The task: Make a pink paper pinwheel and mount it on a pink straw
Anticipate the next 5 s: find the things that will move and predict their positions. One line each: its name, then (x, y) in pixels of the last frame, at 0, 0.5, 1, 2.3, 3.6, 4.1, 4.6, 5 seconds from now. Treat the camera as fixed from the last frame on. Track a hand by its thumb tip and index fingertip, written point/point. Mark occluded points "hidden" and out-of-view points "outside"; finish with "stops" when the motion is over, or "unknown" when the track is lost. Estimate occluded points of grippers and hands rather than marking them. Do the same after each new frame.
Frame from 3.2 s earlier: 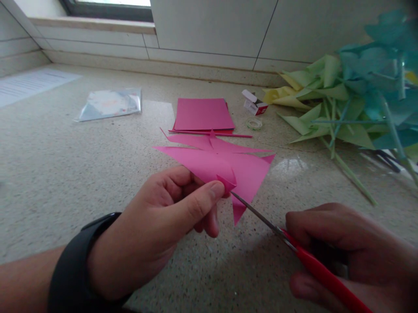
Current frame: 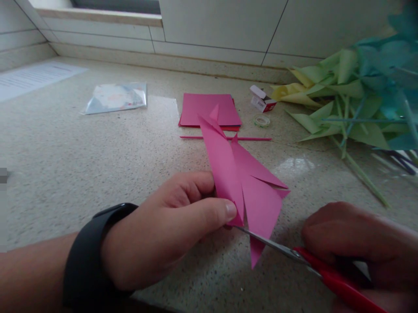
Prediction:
pink pinwheel paper with diagonal cuts: (243, 181) (247, 183) (251, 176) (258, 195) (225, 204) (215, 203) (212, 197) (210, 197)
red-handled scissors: (310, 262) (339, 265) hidden hidden hidden hidden hidden hidden
left hand: (244, 210)/(252, 227) (243, 208)/(250, 226) (244, 192)/(237, 228) (212, 211)/(212, 222) (225, 303)/(230, 268) (219, 291)/(223, 277) (215, 279)/(219, 272) (211, 272)/(216, 269)

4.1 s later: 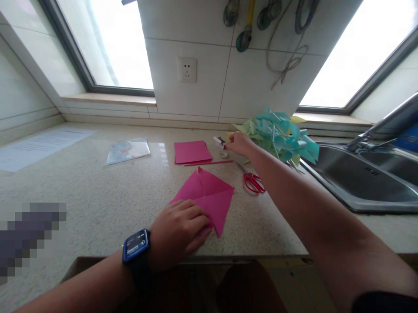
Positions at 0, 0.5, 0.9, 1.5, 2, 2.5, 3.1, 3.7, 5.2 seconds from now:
small red and white pin box: (220, 143) (225, 150) (230, 157) (234, 173) (232, 172) (232, 171) (232, 172) stops

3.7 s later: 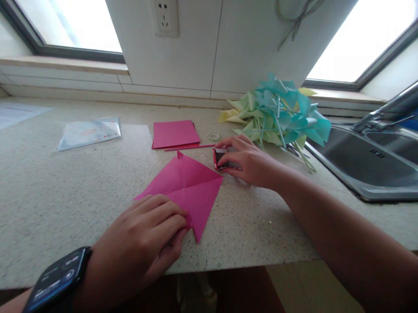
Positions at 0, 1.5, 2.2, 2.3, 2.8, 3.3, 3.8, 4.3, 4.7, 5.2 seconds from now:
small metal thumbtack: hidden hidden hidden hidden hidden hidden (202, 185) (182, 213) (181, 209) (182, 205)
left hand: (183, 230)/(192, 231) (183, 230)/(193, 229) (183, 230)/(193, 230) (183, 231)/(193, 230) (182, 231)/(192, 231) (180, 224)/(187, 229) (178, 207)/(181, 211) (174, 205)/(179, 207) (174, 205)/(179, 206) (175, 209)/(180, 205)
right hand: (222, 170)/(219, 168) (224, 166)/(219, 164) (227, 163)/(223, 162) (226, 163)/(223, 162) (227, 163)/(224, 163) (229, 154)/(227, 156) (206, 186)/(206, 185) (185, 216)/(186, 216) (184, 214)/(185, 213) (184, 209)/(186, 206)

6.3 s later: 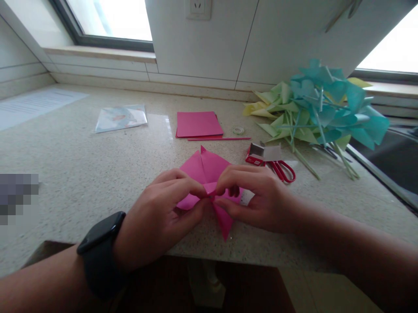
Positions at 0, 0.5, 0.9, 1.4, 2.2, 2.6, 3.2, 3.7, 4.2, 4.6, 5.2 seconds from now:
pink pinwheel paper with diagonal cuts: (208, 183) (211, 184) (211, 184) (211, 186) (213, 195) (213, 192) (210, 191) stops
small metal thumbtack: (212, 199) (209, 199) (207, 197) (209, 198) (214, 207) hidden hidden hidden hidden hidden hidden
left hand: (201, 199)/(206, 199) (200, 201)/(205, 202) (200, 200)/(203, 201) (202, 200)/(205, 202) (206, 208)/(210, 209) (207, 210)/(213, 212) (212, 216)/(215, 217) (210, 213)/(212, 214) (211, 213)/(212, 214) (212, 212)/(214, 209) (208, 212)/(209, 214)
right hand: (219, 198)/(219, 197) (247, 171)/(246, 173) (251, 188)/(237, 183) (247, 187)/(243, 190) (235, 193)/(228, 193) (228, 196)/(224, 179) (226, 202)/(224, 196) (225, 208)/(224, 202) (226, 212)/(227, 207) (229, 215)/(225, 214) (220, 216)/(217, 210)

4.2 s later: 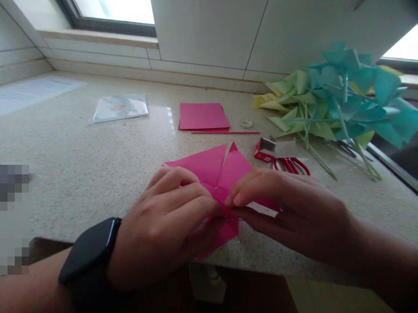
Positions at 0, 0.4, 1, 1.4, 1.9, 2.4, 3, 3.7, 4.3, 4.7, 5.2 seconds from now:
pink pinwheel paper with diagonal cuts: (218, 186) (218, 185) (218, 188) (219, 183) (219, 186) (222, 186) (222, 188) (222, 187) (222, 185) (224, 192) (230, 197)
left hand: (218, 215)/(220, 218) (219, 215)/(221, 211) (213, 214)/(216, 216) (215, 214)/(216, 214) (215, 212)/(217, 219) (215, 217)/(220, 225) (213, 212)/(217, 216) (211, 210)/(216, 215) (216, 208)/(214, 208) (215, 216)/(217, 212) (219, 217)/(216, 216)
right hand: (236, 216)/(238, 212) (239, 220)/(237, 220) (228, 219)/(224, 212) (228, 214)/(230, 217) (246, 162)/(248, 162) (239, 162)/(246, 151) (246, 172)/(246, 147) (246, 164)/(247, 157) (247, 185)/(242, 187) (244, 186)/(226, 178) (236, 205)/(229, 199)

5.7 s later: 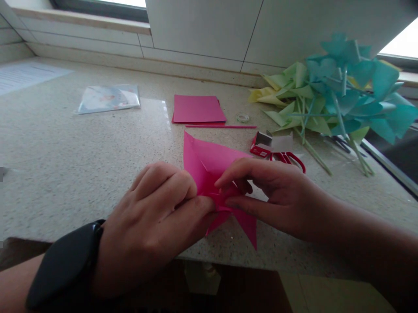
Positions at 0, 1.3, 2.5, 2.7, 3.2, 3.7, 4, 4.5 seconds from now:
pink pinwheel paper with diagonal cuts: (217, 186) (211, 183) (206, 175) (202, 176) (206, 175) (207, 159) (214, 161) (214, 167)
left hand: (215, 213)/(208, 210) (212, 208)/(204, 198) (205, 209)/(195, 220) (202, 209)/(205, 213) (210, 208)/(206, 217) (197, 197)/(208, 204) (189, 183)/(200, 186) (198, 189)/(199, 191)
right hand: (226, 204)/(218, 192) (226, 215)/(219, 204) (225, 212)/(217, 211) (230, 216)/(218, 207) (241, 146)/(235, 134) (216, 129)/(209, 123) (243, 129)/(237, 129) (244, 140)/(235, 137)

